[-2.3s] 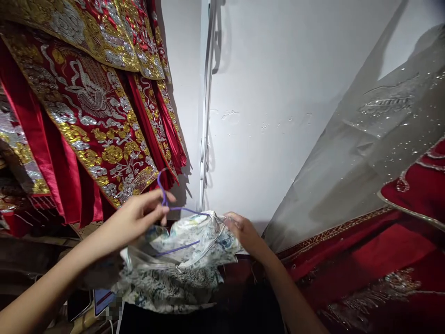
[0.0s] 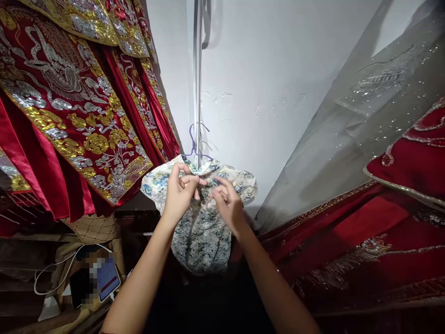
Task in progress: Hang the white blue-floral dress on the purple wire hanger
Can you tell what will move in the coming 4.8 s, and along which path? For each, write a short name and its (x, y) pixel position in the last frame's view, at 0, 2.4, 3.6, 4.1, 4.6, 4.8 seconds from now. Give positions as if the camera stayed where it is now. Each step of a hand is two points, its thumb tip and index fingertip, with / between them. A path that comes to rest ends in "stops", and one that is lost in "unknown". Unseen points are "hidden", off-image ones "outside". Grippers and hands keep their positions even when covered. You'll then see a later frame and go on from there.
white blue-floral dress: (200, 212) (205, 268) (200, 215) (214, 213) (208, 215) (209, 202)
purple wire hanger: (195, 162) (195, 162) (206, 170) (198, 165) (199, 164) (180, 156)
left hand: (202, 178)/(189, 176) (193, 235)/(197, 250) (166, 179)/(175, 171) (157, 170)/(160, 166) (162, 172)/(165, 167) (163, 164)/(161, 169)
right hand: (214, 195)/(211, 181) (206, 255)/(208, 257) (241, 191)/(246, 165) (254, 170)/(251, 174) (274, 170)/(245, 167) (274, 163)/(240, 158)

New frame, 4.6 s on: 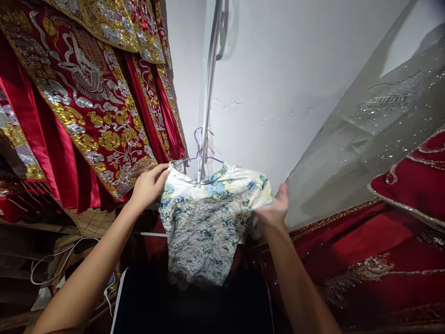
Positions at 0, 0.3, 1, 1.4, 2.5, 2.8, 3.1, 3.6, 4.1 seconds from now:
white blue-floral dress: (209, 218) (211, 205) (170, 256) (200, 208) (192, 217) (193, 215) (193, 212) (204, 208) (207, 210)
purple wire hanger: (205, 167) (187, 158) (208, 194) (215, 170) (202, 173) stops
right hand: (277, 179)/(249, 174) (278, 171)/(244, 164) (214, 214)/(230, 190) (218, 185)/(236, 161) (210, 222)/(204, 232) (200, 224)/(199, 236) (203, 234)/(203, 244) (215, 179)/(213, 186) (211, 183)/(209, 190)

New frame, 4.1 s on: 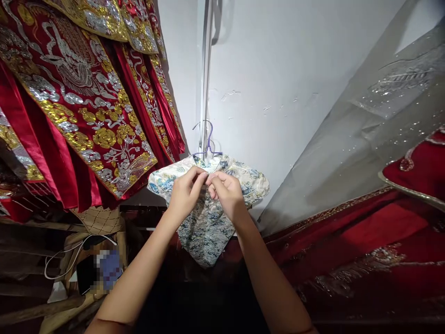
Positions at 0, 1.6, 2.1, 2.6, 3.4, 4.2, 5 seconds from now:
white blue-floral dress: (207, 206) (200, 224) (203, 237) (206, 257) (198, 224) (216, 213) (204, 216)
purple wire hanger: (207, 158) (207, 158) (207, 158) (207, 158) (207, 158) (219, 162) (207, 164)
right hand: (211, 178)/(209, 185) (199, 227)/(200, 237) unknown

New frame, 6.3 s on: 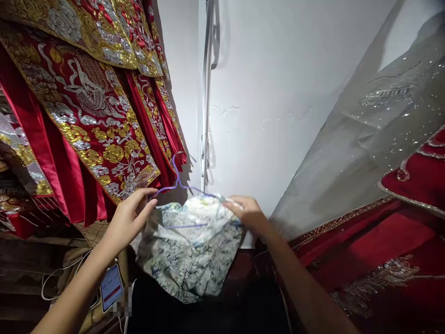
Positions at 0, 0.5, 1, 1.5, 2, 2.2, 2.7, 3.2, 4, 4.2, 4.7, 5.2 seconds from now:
white blue-floral dress: (189, 246) (213, 228) (212, 211) (199, 214) (213, 216) (210, 212) (207, 209) (204, 212) (199, 213) (205, 220) (220, 250) (198, 239)
purple wire hanger: (181, 202) (202, 181) (205, 176) (197, 175) stops
left hand: (157, 203)/(159, 197) (174, 226)/(175, 216) (196, 207)/(195, 215) (202, 235)/(203, 241) (211, 246)/(214, 247) (214, 255)/(215, 261) (209, 233)/(212, 236) (207, 186)/(208, 188) (142, 207)/(142, 207) (155, 222)/(154, 221) (225, 241)/(231, 241) (173, 238)/(175, 236)
right hand: (223, 204)/(227, 213) (240, 183)/(239, 184) (244, 189)/(243, 183) (210, 236)/(208, 249) (208, 241)/(208, 258) (217, 213)/(215, 225) (222, 186)/(222, 200) (211, 191)/(209, 195) (207, 232)/(208, 242) (209, 243)/(209, 254) (232, 231)/(211, 231) (217, 190)/(217, 180)

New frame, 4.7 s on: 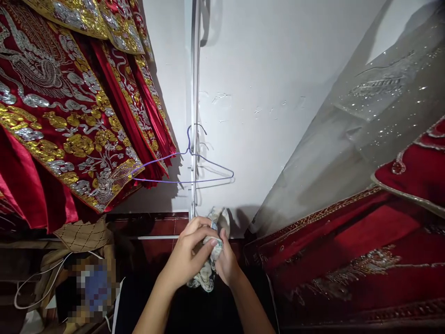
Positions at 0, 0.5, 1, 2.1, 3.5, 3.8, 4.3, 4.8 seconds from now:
white blue-floral dress: (211, 249) (187, 237) (196, 242) (193, 239) (204, 224) (204, 206) (149, 290) (193, 221)
purple wire hanger: (186, 167) (186, 167) (186, 167) (186, 167) (197, 170) (179, 165) (160, 213) (214, 176)
left hand: (216, 240)/(221, 240) (160, 237)/(163, 235) (159, 273)/(156, 275) (144, 204)/(149, 205) (159, 177)/(157, 183) (163, 168)/(161, 163) (176, 176)/(188, 190) unknown
right hand: (224, 227)/(202, 228) (208, 185)/(208, 174) (216, 198)/(219, 201) (219, 199)/(227, 203) (263, 176)/(245, 175) (266, 168)/(230, 165) (201, 228)/(203, 192) (239, 199)/(243, 171)

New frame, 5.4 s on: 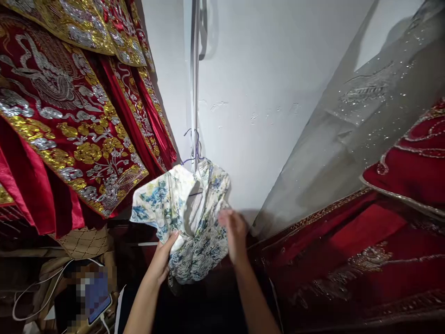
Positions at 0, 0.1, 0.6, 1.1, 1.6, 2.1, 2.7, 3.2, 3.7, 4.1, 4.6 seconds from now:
white blue-floral dress: (188, 218) (183, 218) (181, 220) (205, 209) (196, 210) (191, 208) (207, 231) (207, 267) (192, 242) (196, 220) (206, 216)
purple wire hanger: (195, 169) (195, 169) (195, 169) (195, 169) (195, 169) (195, 169) (195, 169) (195, 169) (195, 169) (208, 177) (206, 172)
left hand: (179, 233)/(177, 227) (184, 235)/(184, 230) (166, 234)/(159, 232) (200, 251)/(201, 255) (195, 220)/(197, 214) (165, 173)/(167, 176) (171, 220)/(174, 225) (200, 238)/(207, 231) (170, 235)/(164, 249) (156, 190)/(158, 195) (164, 175)/(168, 173)
right hand: (224, 213)/(220, 214) (206, 223)/(201, 235) (198, 244)/(198, 258) (202, 231)/(200, 244) (206, 176)/(203, 187) (203, 198)/(203, 211) (205, 238)/(210, 254) (205, 250)/(205, 251) (208, 191)/(208, 196) (220, 197)/(224, 203) (252, 189)/(251, 181)

